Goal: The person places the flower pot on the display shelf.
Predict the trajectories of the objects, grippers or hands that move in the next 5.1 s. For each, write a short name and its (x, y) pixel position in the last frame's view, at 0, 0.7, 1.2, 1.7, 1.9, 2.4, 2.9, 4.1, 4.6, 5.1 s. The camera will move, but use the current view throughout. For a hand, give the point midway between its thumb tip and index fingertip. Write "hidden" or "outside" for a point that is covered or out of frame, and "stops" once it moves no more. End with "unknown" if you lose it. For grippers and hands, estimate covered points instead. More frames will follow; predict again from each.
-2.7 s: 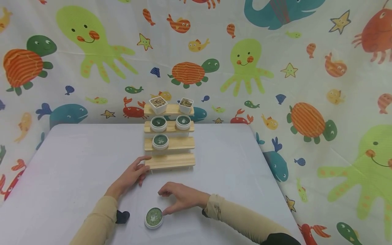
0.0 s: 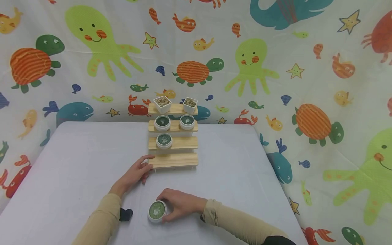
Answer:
round white flower pot with light green top: (157, 211) (159, 198) (161, 192) (165, 181) (166, 177) (169, 169) (171, 164) (180, 151) (182, 148) (184, 146)
right hand: (155, 213) (157, 200) (159, 194) (162, 184) (164, 180) (167, 172) (168, 167) (177, 153) (179, 150) (181, 147)

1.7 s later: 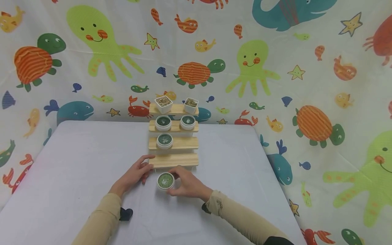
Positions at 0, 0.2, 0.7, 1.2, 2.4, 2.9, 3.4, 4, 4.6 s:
round white flower pot with light green top: (165, 181) (167, 177) (170, 169) (172, 165) (181, 151) (183, 149) (185, 146) (186, 143) (186, 142)
right hand: (163, 184) (164, 181) (167, 172) (169, 167) (178, 154) (180, 151) (182, 148) (183, 145) (184, 144)

